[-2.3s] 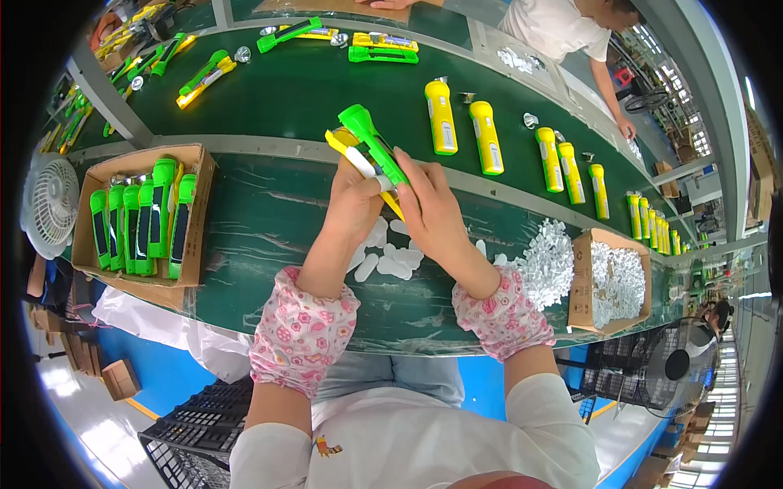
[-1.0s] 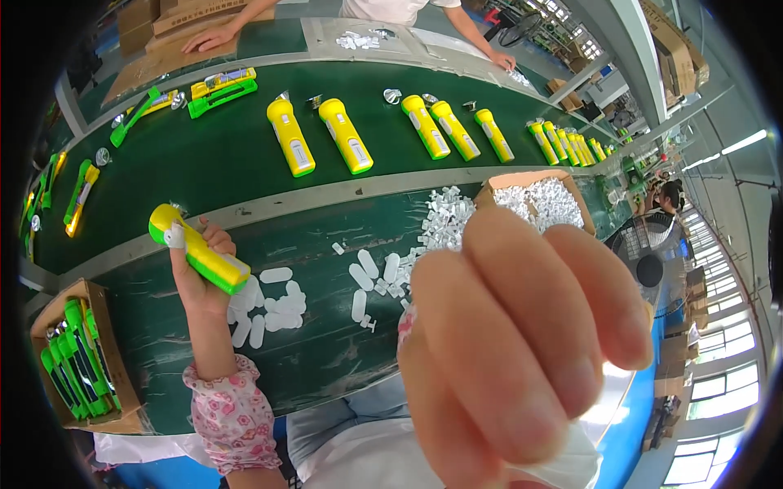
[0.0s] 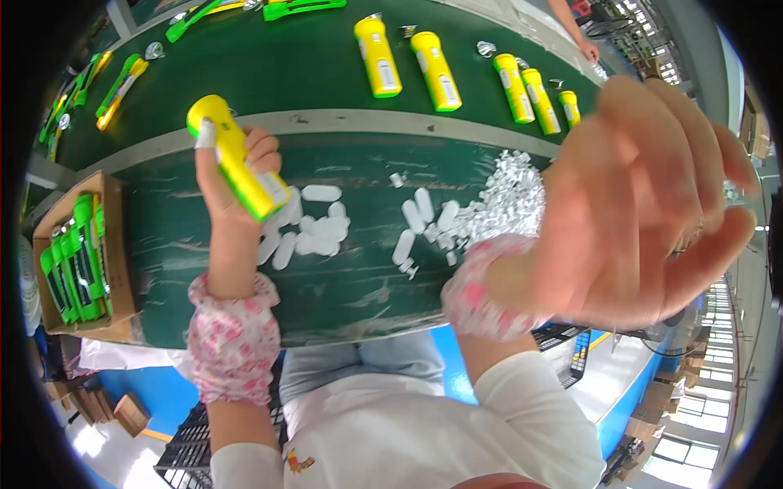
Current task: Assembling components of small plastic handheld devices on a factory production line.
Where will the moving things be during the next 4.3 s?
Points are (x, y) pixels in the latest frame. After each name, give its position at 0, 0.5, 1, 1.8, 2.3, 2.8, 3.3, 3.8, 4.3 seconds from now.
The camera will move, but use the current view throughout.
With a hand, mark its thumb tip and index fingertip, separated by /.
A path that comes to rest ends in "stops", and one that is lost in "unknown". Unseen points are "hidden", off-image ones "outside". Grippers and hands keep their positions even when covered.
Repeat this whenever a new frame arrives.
yellow and green flashlight: (237, 158) (208, 171) (221, 156) (191, 168) (226, 56) (240, 42) (223, 61) stops
yellow and green flashlight: (303, 6) (303, 6) (303, 6) (303, 6) (303, 6) outside (318, 16) (294, 123) (271, 127)
left hand: (211, 123)/(245, 125) (238, 112)/(283, 111) (289, 121)/(301, 108) (308, 130)/(297, 107) (269, 45)/(279, 46) (302, 67)/(270, 47) (314, 48)/(339, 45) (284, 104)/(319, 101) (258, 109)/(289, 96)
right hand: (749, 200)/(749, 147) (395, 177)/(405, 163) (317, 111)/(313, 101) (309, 118)/(314, 101) (346, 15)/outside (337, 16)/outside (356, 5)/(350, 21) (332, 132)/(356, 94) (347, 190)/(339, 180)

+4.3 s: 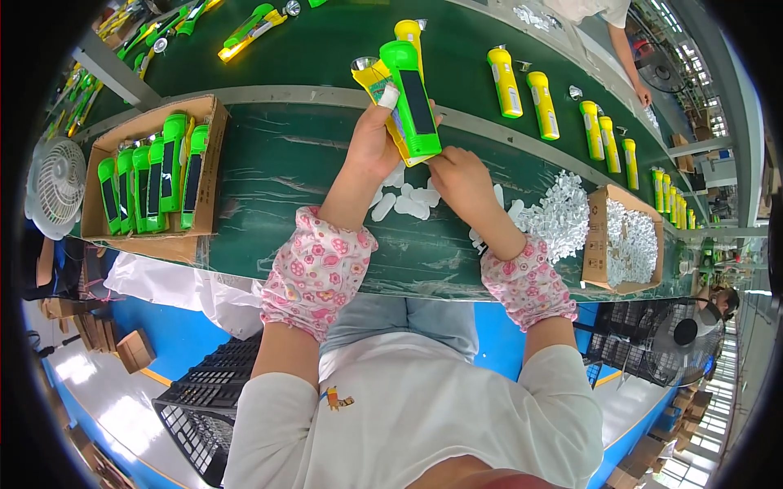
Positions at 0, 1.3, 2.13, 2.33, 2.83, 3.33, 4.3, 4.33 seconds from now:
yellow and green flashlight: (403, 104) (414, 107) (381, 109) (383, 109) (359, 112) (395, 96) (384, 103) (387, 105)
left hand: (388, 87)/(410, 85) (395, 93)/(416, 84) (381, 98)/(385, 88) (385, 96)/(395, 92) (362, 85)/(379, 79) (398, 85)/(428, 86) (378, 86)/(393, 90) (382, 88)/(395, 93)
right hand: (437, 172)/(432, 162) (437, 130)/(454, 97) (419, 135)/(418, 102) (416, 142)/(414, 103) (404, 151)/(390, 142) (428, 134)/(433, 99) (541, 164)/(539, 153) (541, 172)/(538, 163)

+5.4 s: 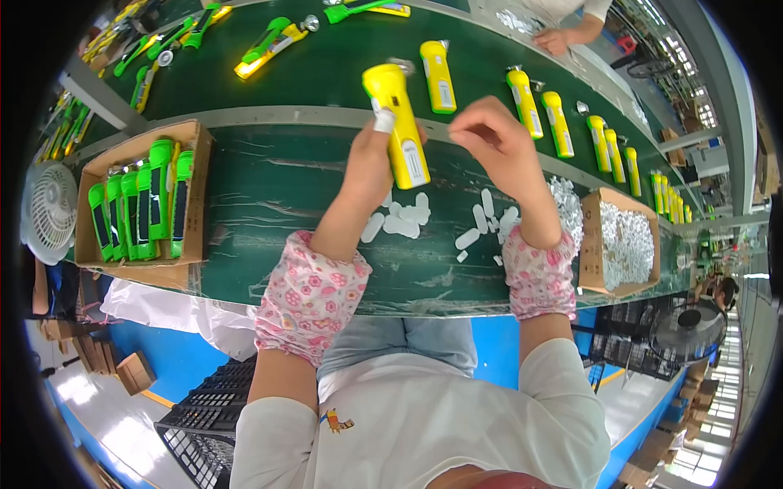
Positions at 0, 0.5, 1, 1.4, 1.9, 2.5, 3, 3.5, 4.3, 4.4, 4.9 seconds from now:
yellow and green flashlight: (398, 125) (399, 131) (396, 134) (357, 125) (401, 71) (433, 77) stops
yellow and green flashlight: (269, 45) (269, 45) (269, 45) (269, 45) (283, 44) (339, 71) (358, 109) (358, 112) (315, 99) (323, 99) (341, 102)
left hand: (385, 113)/(407, 114) (395, 124)/(396, 110) (402, 130)/(392, 115) (352, 109)/(367, 101) (280, 59)/(258, 49) (340, 72)/(333, 80) (364, 102)/(377, 98) (343, 96)/(377, 89) (303, 88)/(322, 75) (312, 88)/(331, 77) (306, 100)/(337, 79)
right hand: (458, 137)/(458, 128) (416, 114)/(417, 107) (406, 120)/(419, 83) (378, 160)/(376, 127) (399, 88)/(411, 92) (353, 85)/(357, 88) (382, 130)/(395, 90) (382, 130)/(395, 95) (385, 170)/(383, 153) (386, 181)/(386, 165) (381, 183)/(382, 169)

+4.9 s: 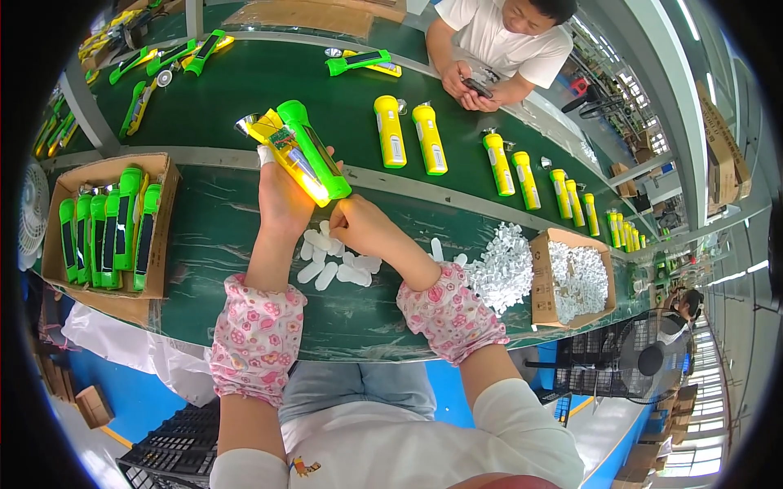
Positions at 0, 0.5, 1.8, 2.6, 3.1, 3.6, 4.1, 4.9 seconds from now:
yellow and green flashlight: (301, 154) (309, 150) (302, 174) (287, 176) (283, 175) (314, 157) (313, 183) (351, 181)
left hand: (270, 150)/(299, 131) (275, 147)/(299, 127) (303, 157)/(311, 148) (297, 161)/(310, 151) (297, 158)/(314, 154) (287, 148)/(318, 145) (297, 153)/(314, 160) (346, 172)/(351, 161)
right hand: (335, 234)/(337, 221) (339, 236)/(338, 227) (353, 175)/(352, 158) (345, 180)/(337, 162) (330, 200)/(326, 162) (335, 196)/(320, 160) (466, 268)/(463, 259) (372, 187)/(381, 179)

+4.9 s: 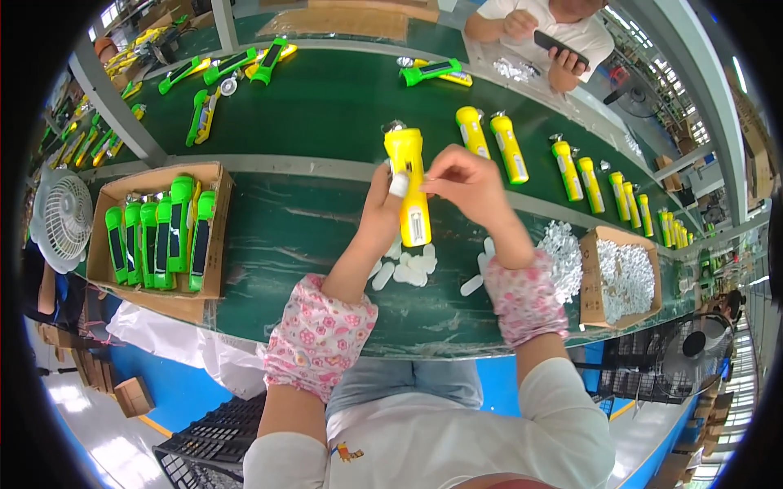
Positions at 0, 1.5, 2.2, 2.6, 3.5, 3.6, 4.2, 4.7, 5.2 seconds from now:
yellow and green flashlight: (409, 186) (378, 117) (415, 130) stops
yellow and green flashlight: (434, 72) (441, 78) (410, 125) (381, 168) (406, 182) (416, 186) (415, 186) (379, 177) (373, 180)
white oval plastic piece: hidden hidden hidden hidden (464, 238) (437, 208) (414, 182) hidden hidden
left hand: (399, 174)/(402, 163) (388, 113)/(372, 113) (402, 128)/(425, 120) (364, 155)/(380, 148) (377, 159)/(410, 154) (389, 166)/(418, 161) (405, 176)/(409, 162) (356, 159)/(371, 153) (357, 166)/(375, 160)
right hand: (425, 189)/(433, 181) (463, 81)/(458, 60) (427, 146)/(446, 124) (419, 220)/(428, 191) (477, 236)/(462, 220) (445, 201)/(434, 186) (419, 186)/(418, 159) (407, 188)/(408, 165) (395, 199)/(393, 169)

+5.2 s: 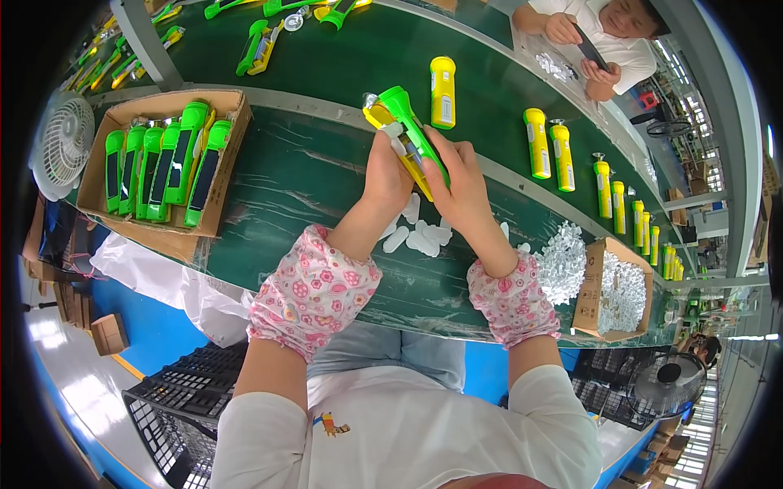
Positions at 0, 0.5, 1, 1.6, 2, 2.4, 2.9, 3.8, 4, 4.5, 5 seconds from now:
yellow and green flashlight: (409, 139) (397, 139) (414, 136) (414, 142) (429, 143) (444, 155) (444, 158) (431, 156) (423, 148) (520, 132) (537, 141)
yellow and green flashlight: (258, 46) (258, 46) (258, 46) (258, 46) (258, 46) (258, 46) (258, 46) (258, 46) (258, 46) (297, 50) (356, 58)
left hand: (393, 123)/(411, 120) (382, 106)/(390, 103) (385, 112)/(419, 118) (386, 106)/(411, 124) (410, 120)/(421, 121) (432, 138)/(446, 131) (448, 151)/(445, 132) (426, 136)/(433, 134) (417, 129)/(426, 126) (312, 54)/(270, 50) (349, 71)/(329, 60)
right hand: (427, 164)/(430, 133) (425, 166)/(441, 122) (468, 187)/(473, 157) (503, 263)/(505, 252) (509, 259)/(510, 253) (495, 200)/(496, 195) (459, 146)/(460, 139) (437, 148)/(453, 118) (422, 176)/(431, 132) (513, 139)/(523, 139) (430, 116)/(425, 123)

